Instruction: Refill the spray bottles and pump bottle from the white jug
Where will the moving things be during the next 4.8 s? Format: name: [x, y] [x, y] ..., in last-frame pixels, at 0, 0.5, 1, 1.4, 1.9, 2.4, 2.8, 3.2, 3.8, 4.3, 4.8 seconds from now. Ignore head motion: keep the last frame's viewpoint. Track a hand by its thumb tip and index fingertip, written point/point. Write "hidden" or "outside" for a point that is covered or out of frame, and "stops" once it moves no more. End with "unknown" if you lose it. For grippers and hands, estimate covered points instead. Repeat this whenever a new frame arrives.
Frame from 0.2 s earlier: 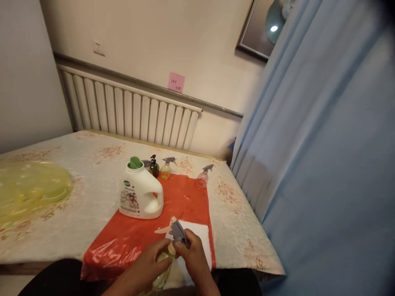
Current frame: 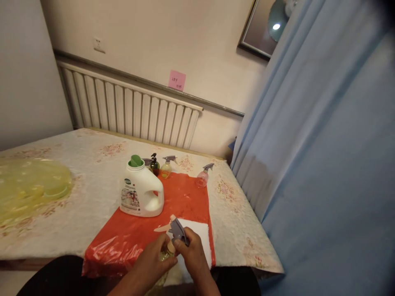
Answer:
clear yellow spray bottle body: [160, 270] [154, 279] [155, 280] [154, 279] [146, 263] [155, 267] [149, 258] [151, 260] [153, 267] [153, 272] [151, 275]
gray and peach spray head with tube: [177, 229] [175, 231] [175, 236] [175, 235] [177, 243] [177, 241] [175, 228] [174, 227] [173, 233] [175, 234] [184, 228]
left hand: [173, 256]/[172, 251] [174, 256]/[174, 256] [174, 253]/[177, 249] [172, 249]/[168, 252] [166, 250]/[165, 252] [169, 252]/[169, 252] [165, 244]/[165, 245] [164, 247]/[165, 247] [166, 246]/[172, 236] [170, 244]/[170, 245] [167, 246]/[168, 246]
right hand: [176, 242]/[177, 242] [175, 245]/[174, 237] [172, 244]/[174, 238] [173, 242]/[177, 226] [182, 230]/[177, 229] [186, 244]/[171, 241] [179, 227]/[180, 222] [176, 233]/[177, 218] [177, 236]/[174, 225] [168, 242]/[175, 224] [173, 235]/[178, 219]

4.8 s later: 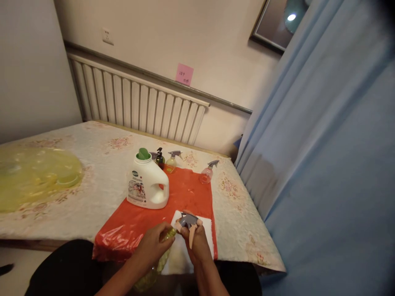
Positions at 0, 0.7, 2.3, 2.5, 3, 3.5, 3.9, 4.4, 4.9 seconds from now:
clear yellow spray bottle body: [156, 262] [161, 228] [162, 216] [162, 216] [160, 214] [153, 210] [148, 208] [138, 206] [138, 207]
gray and peach spray head with tube: [188, 221] [207, 206] [191, 201] [185, 208] [191, 198] stops
left hand: [172, 237]/[173, 237] [170, 219]/[172, 215] [158, 227]/[168, 207] [158, 226]/[168, 206] [157, 224]/[166, 204] [152, 219]/[157, 200] [147, 216]/[152, 196] [138, 213]/[146, 194] [137, 214]/[144, 194]
right hand: [178, 227]/[183, 212] [198, 204]/[205, 199] [187, 203]/[190, 199] [181, 214]/[182, 204] [189, 201]/[190, 197] [174, 228]/[172, 213] [174, 228]/[173, 214] [137, 257]/[127, 240] [141, 255]/[127, 240]

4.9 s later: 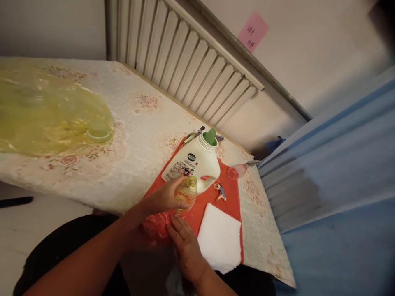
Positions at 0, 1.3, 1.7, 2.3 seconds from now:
clear yellow spray bottle body: [186, 193] [196, 203] stops
white jug with green spout: [194, 162] [192, 165] [182, 154] [206, 128]
left hand: [188, 204]/[191, 179] [192, 216]/[202, 192] [192, 217]/[203, 195] [193, 214]/[203, 193]
right hand: [177, 241]/[166, 224] [204, 174]/[204, 174] [197, 160]/[199, 160] [223, 138]/[225, 140]

